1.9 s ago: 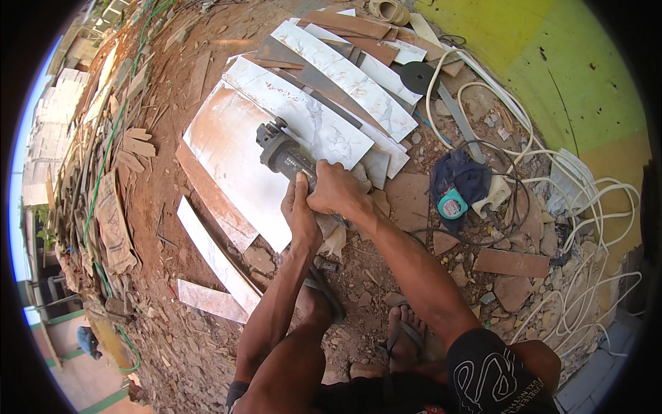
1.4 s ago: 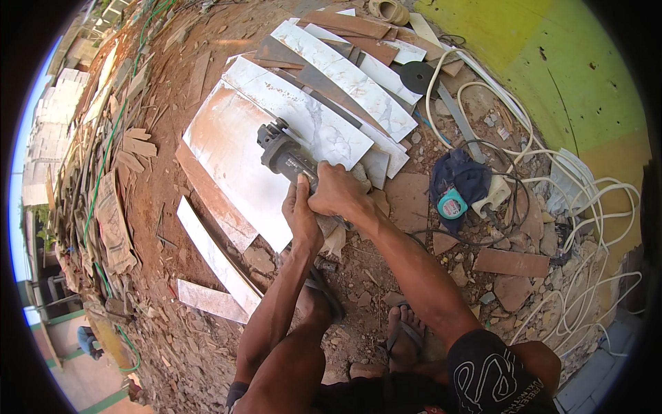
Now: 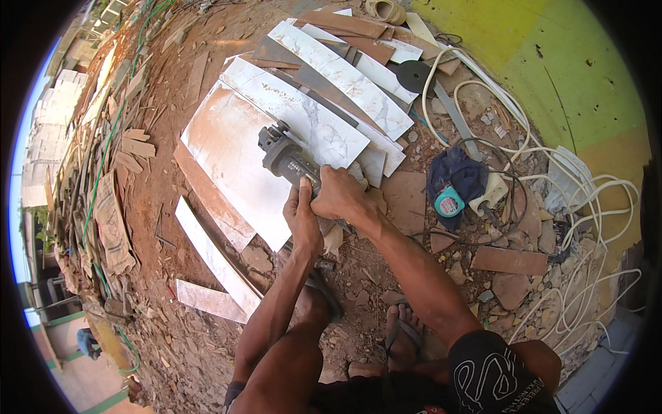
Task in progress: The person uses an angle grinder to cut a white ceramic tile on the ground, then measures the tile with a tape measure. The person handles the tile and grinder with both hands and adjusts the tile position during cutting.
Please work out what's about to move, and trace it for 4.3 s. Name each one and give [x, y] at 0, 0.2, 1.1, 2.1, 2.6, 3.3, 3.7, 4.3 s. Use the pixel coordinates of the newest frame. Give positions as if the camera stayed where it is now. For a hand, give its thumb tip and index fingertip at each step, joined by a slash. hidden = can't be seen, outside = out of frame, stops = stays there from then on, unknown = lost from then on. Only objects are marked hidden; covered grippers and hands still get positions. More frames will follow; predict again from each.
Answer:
dark gray angle grinder: [290, 159] [290, 161] [297, 166] [300, 168] [302, 171] [307, 170] [348, 108] [302, 172]
left hand: [301, 181]/[311, 174] [302, 182]/[311, 178] [261, 198]/[263, 204] [260, 199]/[261, 203] [261, 199]/[265, 203] [267, 199]/[263, 198] [269, 209]/[264, 205] [263, 210]/[259, 203]
right hand: [313, 198]/[328, 184] [313, 201]/[328, 186] [323, 208]/[333, 185] [326, 211]/[335, 188] [329, 214]/[340, 194] [341, 217]/[351, 193] [386, 189]/[393, 160] [331, 216]/[341, 193]

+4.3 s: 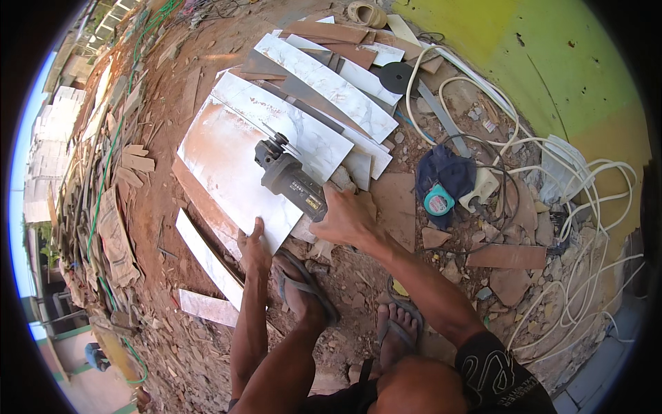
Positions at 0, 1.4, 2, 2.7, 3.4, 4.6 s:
dark gray angle grinder: [291, 179] [292, 183] [295, 185] [298, 187] [302, 190] [311, 197]
right hand: [320, 221]/[330, 198] [320, 222]/[331, 201] [322, 223]/[332, 203] [326, 227]/[335, 204] [332, 229]/[341, 210] [341, 233]/[349, 217]

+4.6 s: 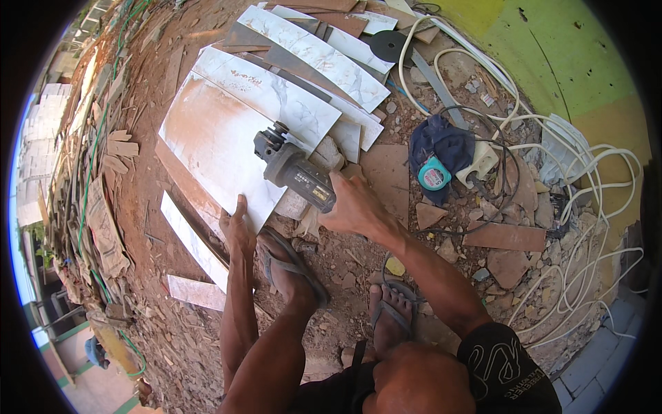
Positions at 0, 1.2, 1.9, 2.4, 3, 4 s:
dark gray angle grinder: [296, 171] [308, 179] [315, 183] [315, 182] [289, 165] [278, 157]
right hand: [329, 209]/[337, 191] [341, 219]/[348, 200] [346, 225]/[355, 202] [347, 225]/[356, 204] [321, 205]/[331, 186] [309, 197]/[319, 174]

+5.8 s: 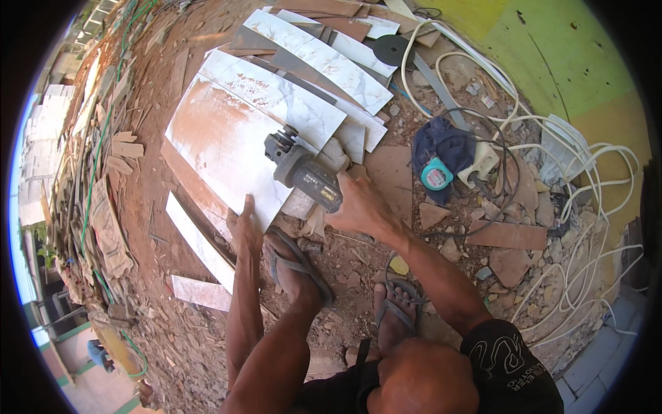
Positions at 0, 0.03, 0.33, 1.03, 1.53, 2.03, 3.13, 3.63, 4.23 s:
dark gray angle grinder: [305, 173] [305, 172] [309, 172] [321, 182] [325, 185] [318, 179] [464, 91] [460, 101] [459, 109]
left hand: [247, 196]/[244, 191] [247, 196]/[244, 190] [248, 194]/[243, 188] [248, 193]/[244, 189] [248, 193]/[245, 189] [248, 192]/[246, 191] [271, 84]/[273, 72] [270, 109]/[289, 84] [262, 80]/[266, 66]
right hand: [336, 209]/[343, 189] [337, 209]/[344, 189] [341, 210]/[349, 191] [352, 222]/[360, 200] [356, 223]/[363, 203] [348, 217]/[358, 199] [447, 140]/[458, 126] [444, 144]/[454, 138] [446, 154]/[454, 141]

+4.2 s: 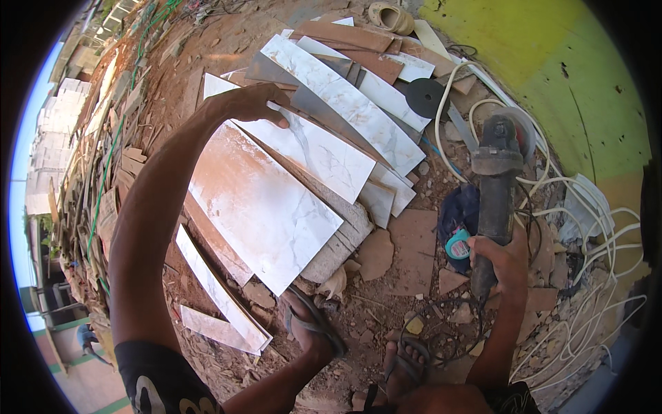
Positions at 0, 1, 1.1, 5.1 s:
dark gray angle grinder: [496, 186] [500, 174] [487, 169] [263, 183]
white marbled tile strip: [298, 140] [298, 209] [307, 215] [333, 252]
left hand: [282, 128]/[287, 109] [270, 205]/[281, 197] [285, 213]/[293, 207] [378, 271]/[358, 265]
right hand: [476, 238]/[485, 220] [475, 244]/[483, 218] [464, 248]/[473, 222] [296, 224]/[305, 196]

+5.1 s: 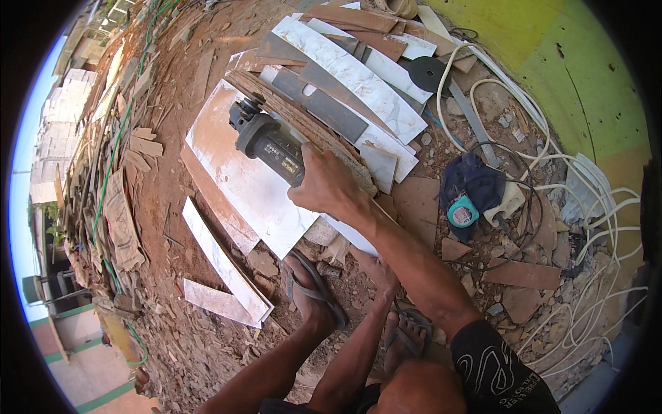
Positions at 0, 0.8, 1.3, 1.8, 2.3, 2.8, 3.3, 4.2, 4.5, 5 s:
dark gray angle grinder: [271, 146] [274, 145] [274, 148] [277, 153] [281, 158] [287, 162] [271, 145] [274, 148] [286, 159] [301, 176]
white marbled tile strip: [337, 220] [338, 221] [336, 224] hidden hidden hidden hidden hidden [372, 210] [375, 214]
right hand: [302, 185]/[311, 159] [307, 188]/[313, 164] [306, 189]/[314, 168] [311, 192]/[318, 171] [316, 201]/[325, 177] [318, 207]/[329, 184] [303, 186]/[311, 167] [307, 191]/[315, 168] [317, 204]/[327, 180] [331, 220]/[341, 194]

